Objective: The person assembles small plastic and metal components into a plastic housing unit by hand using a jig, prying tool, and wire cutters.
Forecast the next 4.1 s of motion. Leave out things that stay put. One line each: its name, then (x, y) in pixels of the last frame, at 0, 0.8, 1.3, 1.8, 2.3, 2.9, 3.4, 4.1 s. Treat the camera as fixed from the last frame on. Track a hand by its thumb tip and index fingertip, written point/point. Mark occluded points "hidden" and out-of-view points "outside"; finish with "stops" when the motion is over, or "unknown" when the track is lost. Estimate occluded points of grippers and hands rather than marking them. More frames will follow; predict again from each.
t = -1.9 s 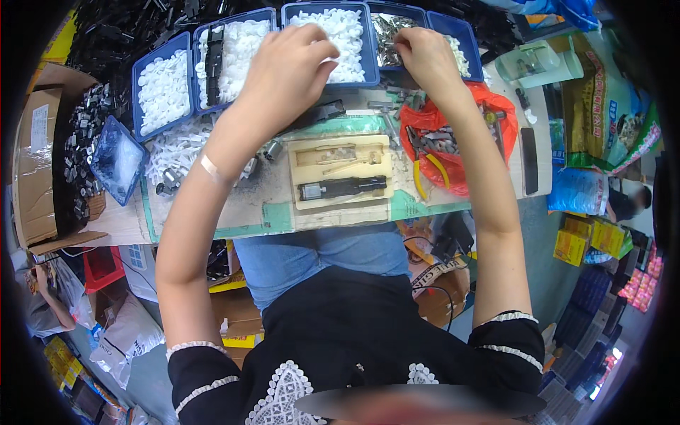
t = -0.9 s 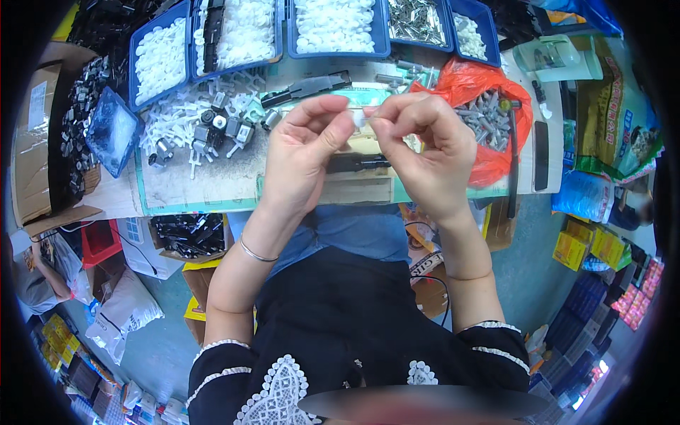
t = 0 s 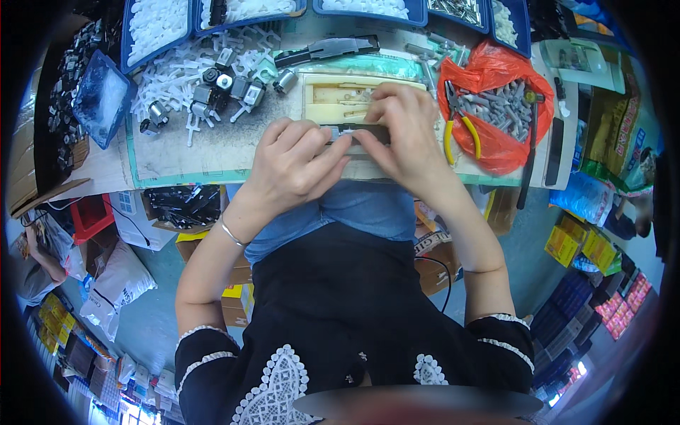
round white plastic gear: hidden hidden (311, 21) (347, 64) (361, 123) (328, 189) hidden hidden
thin metal pin: hidden hidden hidden (386, 48) (365, 120) (333, 189) hidden hidden
left hand: (336, 158)/(341, 142) outside (298, 23)/(305, 25) (325, 65)/(341, 63) (355, 129)/(355, 126) (323, 199)/(322, 182) (260, 141)/(256, 135) (244, 145)/(247, 141)
right hand: (365, 134)/(371, 118) outside outside (405, 50)/(410, 34) (372, 129)/(365, 114) (341, 199)/(339, 188) (411, 208)/(410, 204) (440, 177)/(443, 173)

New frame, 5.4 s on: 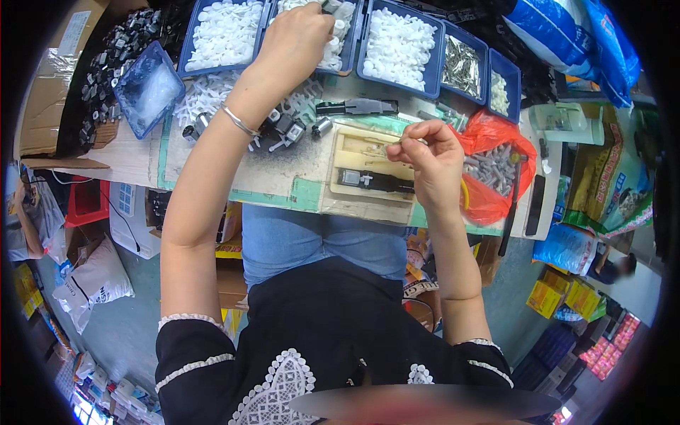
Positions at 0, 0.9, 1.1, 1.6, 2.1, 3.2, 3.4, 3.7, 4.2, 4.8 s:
black plastic housing cover: (329, 7) (331, 96) stops
round white plastic gear: hidden (296, 58) (321, 55) (385, 150) (378, 208) (371, 180) stops
thin metal pin: (393, 145) (393, 144) (390, 130) (388, 157) (377, 210) hidden hidden hidden hidden hidden
left hand: (327, 36)/(322, 31) (291, 56)/(287, 51) (319, 60)/(318, 58) (368, 143)/(378, 141) (366, 212)/(371, 203) (370, 223)/(372, 188) (354, 206)/(354, 177) (343, 160)/(335, 139) (233, 37)/(228, 39) (372, 166)/(372, 136)
right hand: (405, 140)/(411, 134) (410, 142)/(415, 140) (403, 135)/(411, 130) (388, 172)/(405, 174) (384, 212)/(386, 205) (385, 193)/(386, 184) (435, 139)/(441, 120) (455, 67)/(458, 62) (470, 69)/(463, 63) (397, 171)/(421, 177)

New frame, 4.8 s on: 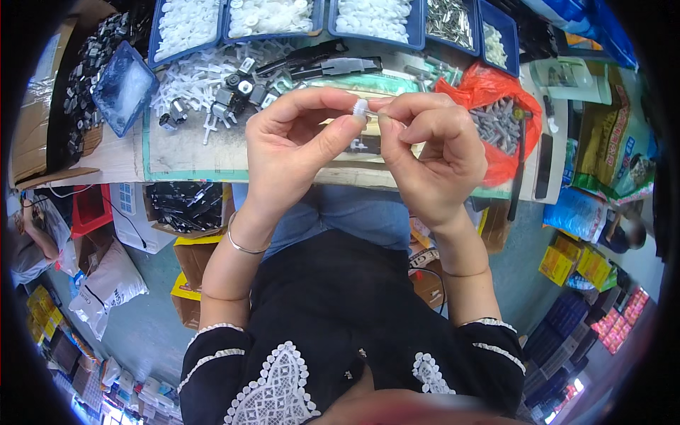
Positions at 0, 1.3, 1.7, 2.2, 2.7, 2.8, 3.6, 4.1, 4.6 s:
white plastic cam gear: (360, 108) (369, 154) (379, 147) (369, 144) (369, 147) (369, 147) (377, 148) hidden hidden
thin metal pin: (373, 114) (367, 145) hidden hidden hidden hidden hidden hidden hidden
gray plastic shaft: hidden hidden hidden hidden hidden hidden (431, 71) (407, 106) (391, 84)
white plastic connector piece: hidden hidden hidden hidden hidden hidden hidden (190, 129) (141, 83)
left hand: (350, 125)/(346, 93) (363, 169)/(361, 112) (352, 167)/(352, 134) (350, 173)/(357, 150) (363, 184)/(372, 158) (363, 184)/(371, 157) (219, 144)/(215, 129) (189, 133)/(184, 119) (133, 93)/(136, 85)
right hand: (378, 128)/(405, 132) (384, 166)/(387, 153) (391, 160)/(394, 153) (381, 154)/(384, 149) (386, 153)/(380, 140) (385, 155)/(381, 142) (433, 81)/(430, 70) (403, 120)/(405, 94) (391, 104)/(398, 74)

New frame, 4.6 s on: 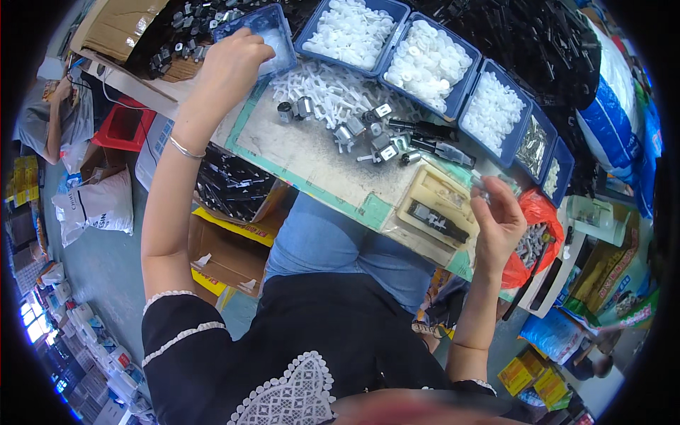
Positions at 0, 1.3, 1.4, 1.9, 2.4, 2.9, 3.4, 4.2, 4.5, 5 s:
black plastic housing cover: (423, 129) (423, 129) (423, 129) (423, 129) (423, 129) (436, 131) (470, 219) (444, 236) (442, 224) (447, 228)
small hammer with yellow tip: (527, 278) (527, 278) (527, 278) (527, 278) (527, 278) (527, 278) (527, 278) (527, 278) (531, 278) (539, 289)
gray plastic shaft: (479, 186) (456, 221) (458, 227) (455, 233) (452, 231) (460, 233) (460, 233) (460, 233) hidden hidden
white plastic connector piece: (270, 53) (439, 214) (439, 219) (446, 224) (440, 223) (447, 223) (447, 223) (447, 223) hidden hidden
left hand: (259, 57)/(266, 52) (428, 213)/(434, 194) (426, 224)/(434, 204) (413, 234)/(431, 222) (414, 230)/(433, 220) (422, 158)/(436, 142) (434, 224)/(447, 214) (416, 240)/(436, 229) (423, 226)/(440, 216) (428, 229)/(440, 219)
right hand: (473, 201)/(488, 181) (447, 245)/(464, 222) (446, 250)/(462, 229) (450, 250)/(462, 239) (451, 248)/(458, 237) (474, 239)/(486, 229) (450, 245)/(449, 225) (489, 263)/(513, 243) (546, 246)/(551, 240) (557, 261)/(562, 249)

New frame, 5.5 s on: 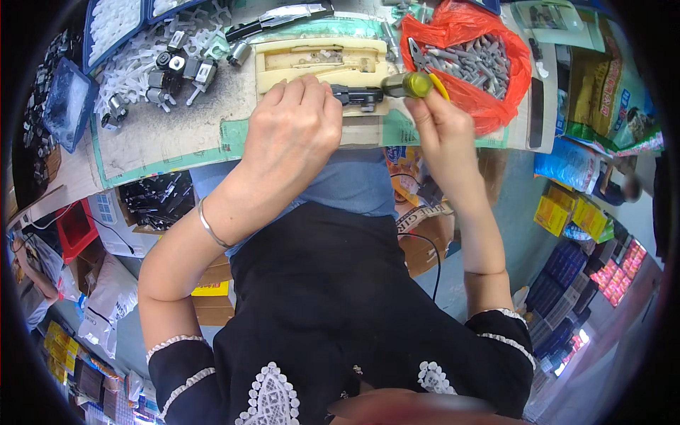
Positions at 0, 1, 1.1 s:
black plastic housing cover: (338, 97) (321, 93) (322, 93)
small hammer with yellow tip: (433, 122) (370, 113) (375, 107)
left hand: (320, 102)/(313, 106) (327, 153)/(329, 149) (328, 152)/(329, 151)
right hand: (408, 105)/(403, 92) (371, 90)/(369, 79) (362, 87)/(361, 76)

